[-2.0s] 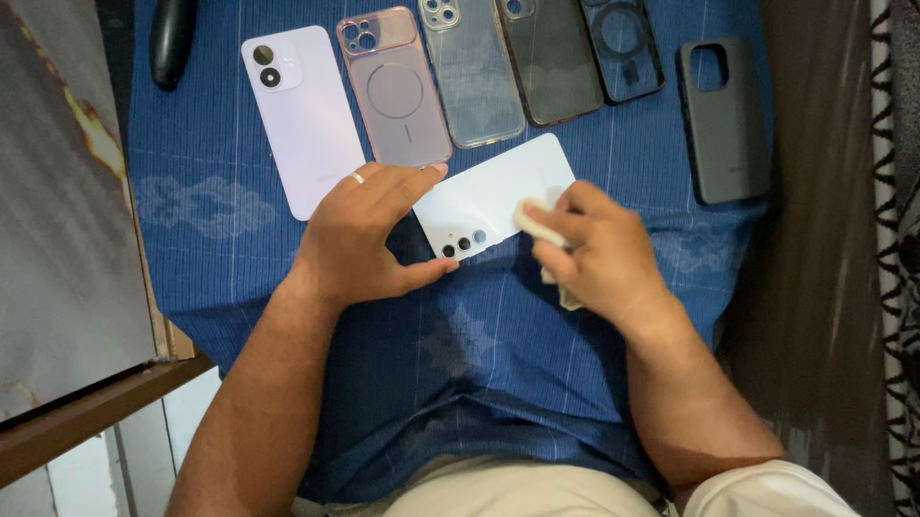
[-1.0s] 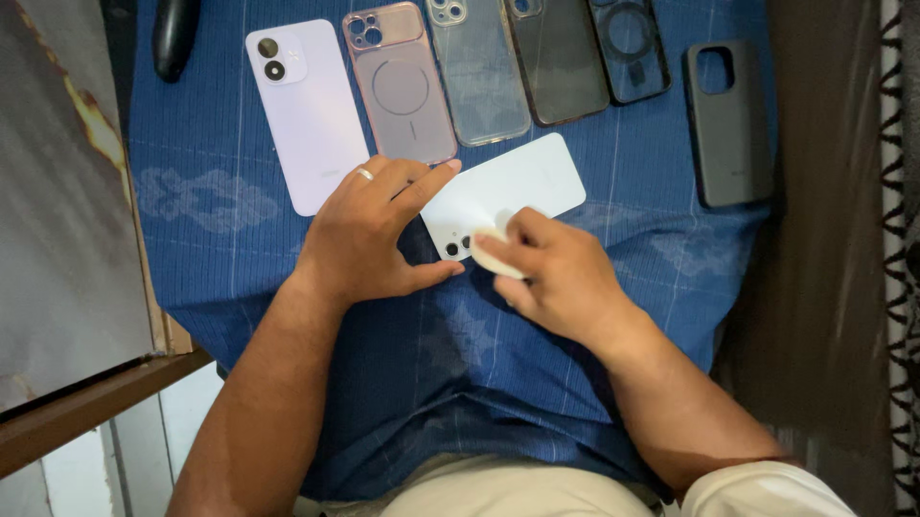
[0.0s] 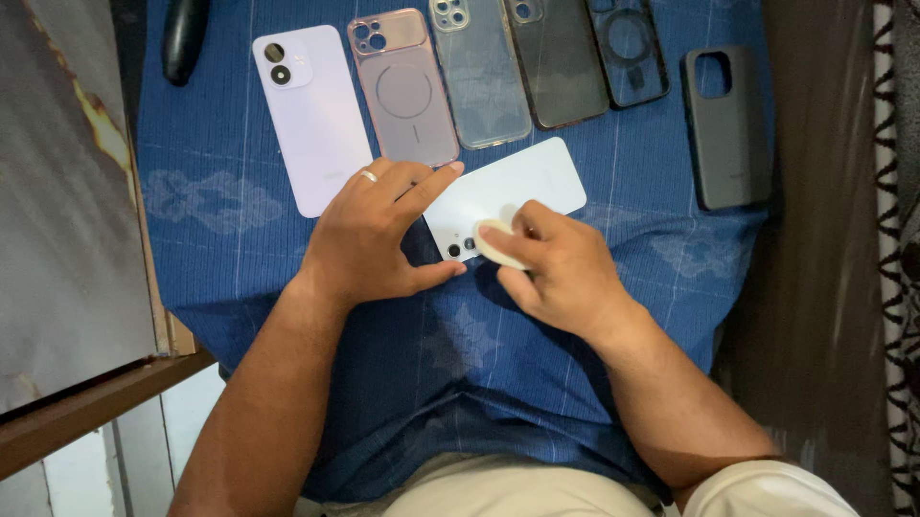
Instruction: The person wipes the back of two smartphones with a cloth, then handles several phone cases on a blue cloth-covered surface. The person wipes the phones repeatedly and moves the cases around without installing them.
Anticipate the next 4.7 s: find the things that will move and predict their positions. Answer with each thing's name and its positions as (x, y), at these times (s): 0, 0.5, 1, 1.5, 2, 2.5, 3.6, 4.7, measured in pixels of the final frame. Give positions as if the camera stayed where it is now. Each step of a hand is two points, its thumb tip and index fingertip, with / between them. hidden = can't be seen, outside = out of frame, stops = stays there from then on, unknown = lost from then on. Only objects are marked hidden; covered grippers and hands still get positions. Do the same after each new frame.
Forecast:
cream cleaning cloth: (499, 244) (519, 240) (527, 239) (525, 241) (531, 238) (489, 231) (534, 236) (505, 255)
left hand: (459, 269)/(456, 163) (458, 269)/(456, 164) (462, 264)/(453, 166) (454, 243)/(450, 171) (434, 230)/(448, 180) (433, 232)/(446, 177) (440, 239)/(446, 168) (441, 236)/(450, 180)
right hand: (507, 272)/(484, 235) (514, 256)/(495, 226) (521, 250)/(503, 216) (522, 251)/(504, 221) (527, 248)/(512, 215) (491, 259)/(470, 214) (540, 202)/(528, 157) (512, 290)/(503, 232)

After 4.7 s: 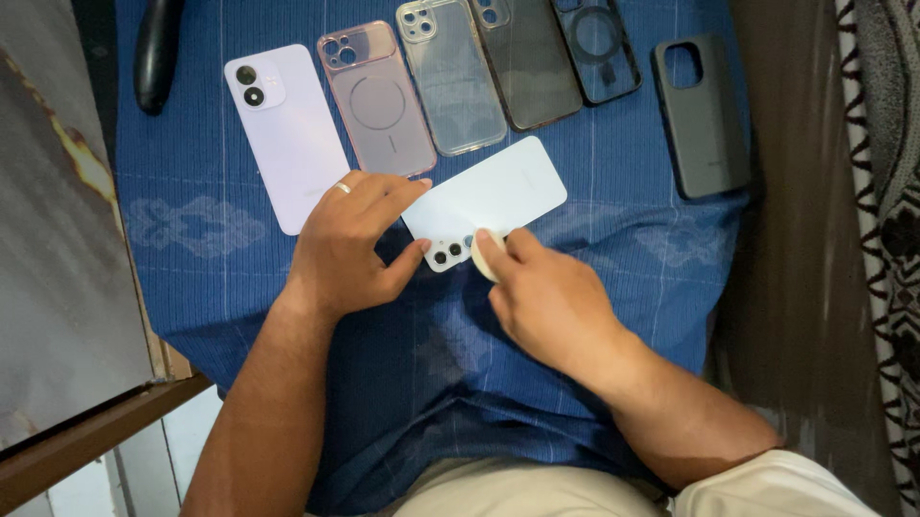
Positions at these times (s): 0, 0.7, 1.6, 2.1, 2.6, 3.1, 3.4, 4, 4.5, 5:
cream cleaning cloth: (489, 256) (471, 238) (547, 214) (474, 207) (481, 236) (527, 220) (437, 230) (561, 207) (468, 215) (501, 228)
left hand: (422, 242)/(426, 186) (423, 240)/(427, 188) (408, 232)/(425, 188) (402, 228)/(423, 181) (419, 239)/(423, 176) (420, 237)/(426, 188) (417, 241)/(427, 186) (416, 237)/(430, 191) (416, 238)/(430, 195) (412, 237)/(437, 211)
right hand: (499, 290)/(485, 233) (484, 270)/(464, 220) (544, 208)/(534, 161) (476, 223)/(459, 175) (483, 223)/(463, 177) (528, 194)/(521, 148) (446, 253)/(426, 206) (560, 218)/(565, 183) (462, 233)/(454, 177) (514, 248)/(482, 208)

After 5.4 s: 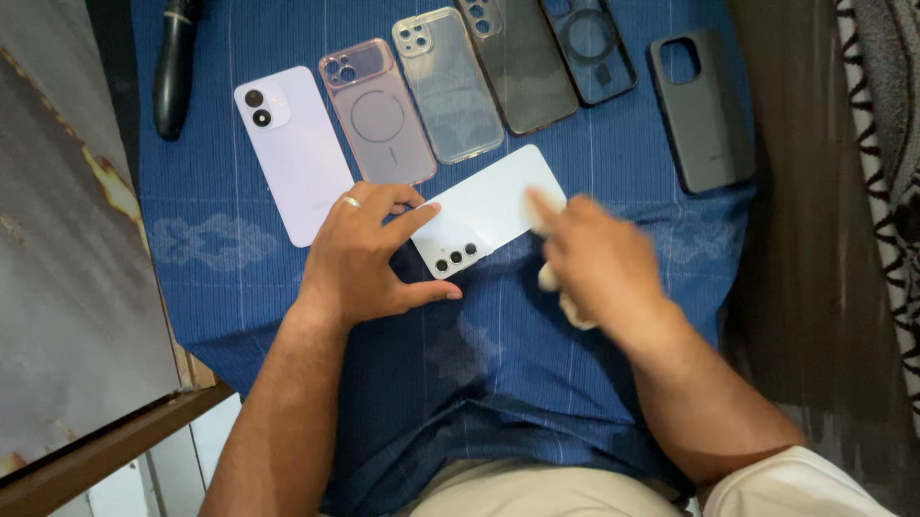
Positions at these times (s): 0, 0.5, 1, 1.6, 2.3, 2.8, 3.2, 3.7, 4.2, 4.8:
white smartphone: (486, 211) (489, 211) (483, 180) (483, 186) (471, 191) (475, 201) (489, 185) (496, 166) (429, 135) (487, 183)
cream cleaning cloth: (553, 258) (537, 240) (442, 255) (577, 203) (603, 191) (580, 197) (568, 219) (551, 235) (463, 290) (602, 148)
left hand: (457, 295)/(435, 212) (450, 276)/(436, 208) (422, 236)/(431, 190) (428, 231)/(427, 185) (423, 233)/(424, 196) (418, 232)/(435, 192) (437, 221)/(432, 203) (473, 249)/(455, 177) (441, 214)/(419, 150) (466, 245)/(457, 188)
right hand: (551, 245)/(531, 194) (538, 253)/(524, 192) (460, 286)/(427, 231) (563, 153)/(566, 105) (636, 132)/(605, 128) (587, 156)/(572, 142) (579, 166)/(574, 133) (567, 178)/(547, 158) (452, 258)/(450, 193) (594, 115)/(619, 50)

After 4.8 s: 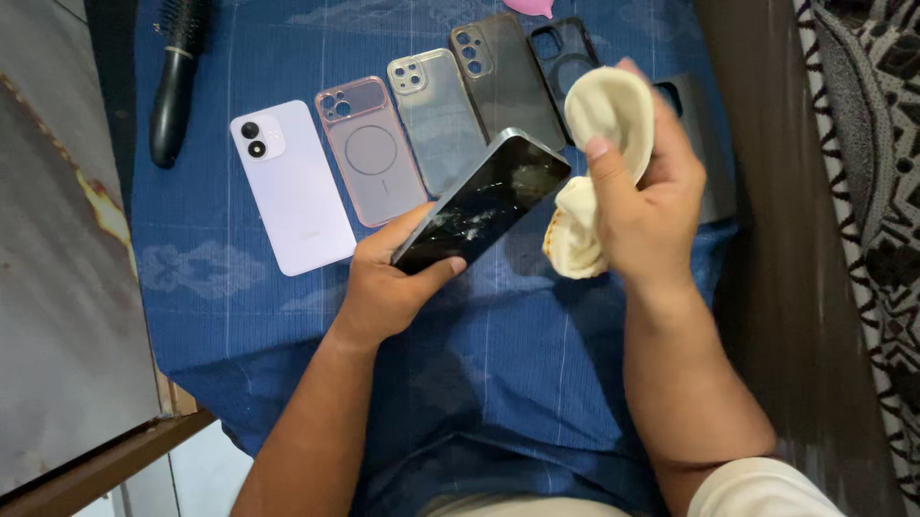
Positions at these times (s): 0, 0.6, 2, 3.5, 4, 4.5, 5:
white smartphone: (482, 203) (472, 228) (495, 214) (495, 223) stops
cream cleaning cloth: (594, 172) (511, 203) (579, 230) (510, 205) (473, 263) (573, 233) (584, 253)
left hand: (461, 263)/(453, 206) (446, 246)/(454, 224) (463, 259)/(466, 217) (475, 254)/(447, 189) (400, 239)/(397, 196) (479, 274)/(459, 211) (477, 265)/(474, 207)
right hand: (586, 141)/(610, 82) (503, 227)/(479, 178) (540, 230)/(550, 171) (498, 240)/(482, 190) (443, 294)/(415, 260) (591, 185)/(578, 182) (584, 191)/(571, 185)

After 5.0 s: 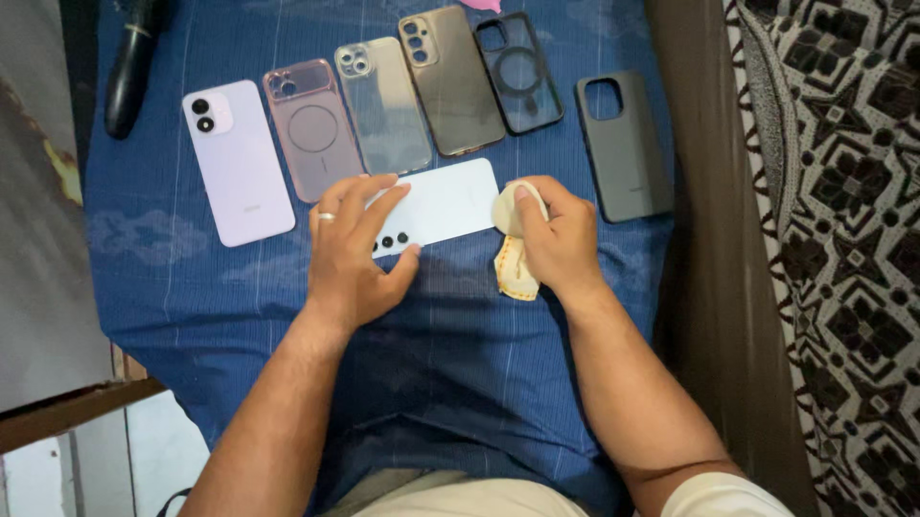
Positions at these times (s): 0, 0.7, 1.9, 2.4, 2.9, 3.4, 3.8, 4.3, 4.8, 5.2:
white smartphone: (428, 207) (415, 206) (395, 200) (393, 201) stops
cream cleaning cloth: (516, 241) (494, 252) (500, 234) (498, 237) (500, 233) (509, 228) (507, 227) (512, 216) (535, 215) (512, 242)
left hand: (412, 248)/(405, 188) (431, 230)/(383, 174) (434, 232)/(380, 163) (435, 242)/(393, 171) (437, 244)/(398, 178) (437, 248)/(399, 183) (439, 243)/(400, 178) (437, 241)/(400, 175) (327, 217)/(303, 187) (286, 229)/(292, 190)
right hand: (514, 178)/(506, 173) (453, 237)/(464, 179) (470, 206)/(477, 143) (447, 227)/(463, 144) (441, 215)/(458, 143) (453, 199)/(457, 154) (455, 193)/(466, 142) (465, 187)/(463, 135) (517, 169)/(514, 149) (460, 236)/(477, 174)

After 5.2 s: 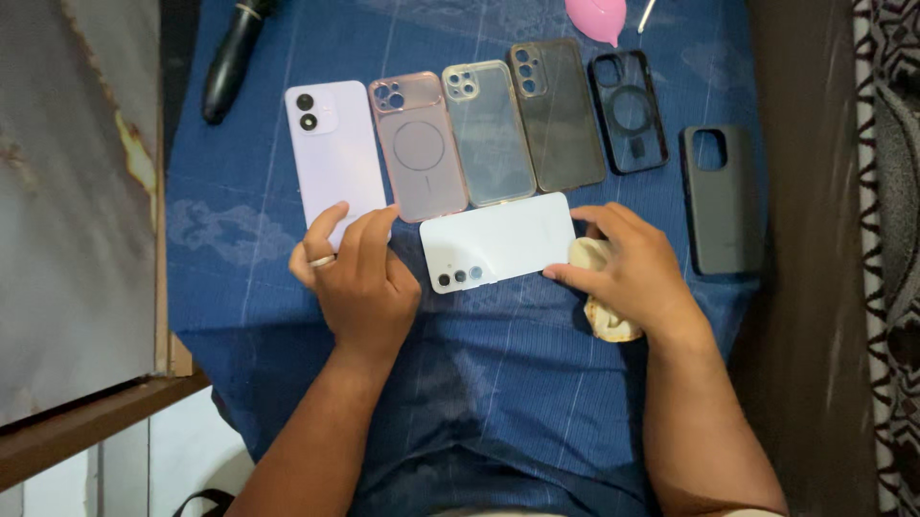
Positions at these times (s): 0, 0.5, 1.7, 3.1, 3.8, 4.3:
white smartphone: (497, 243) (479, 246) (482, 243) (487, 254) stops
cream cleaning cloth: (601, 287) (587, 292) (591, 288) (640, 319) (665, 317) (664, 317)
black-edged clear case with magnetic ring: (630, 111) (630, 111) (630, 111) (649, 214) (622, 230) (621, 224)
left hand: (377, 248)/(393, 210) (394, 240)/(392, 224) (396, 244)/(394, 234) (414, 247)/(396, 223) (416, 248)/(397, 226) (429, 254)/(408, 231)
right hand: (547, 273)/(571, 215) (529, 277)/(560, 225) (533, 274)/(563, 222) (633, 267)/(669, 226) (649, 263)/(646, 218) (625, 264)/(646, 214)

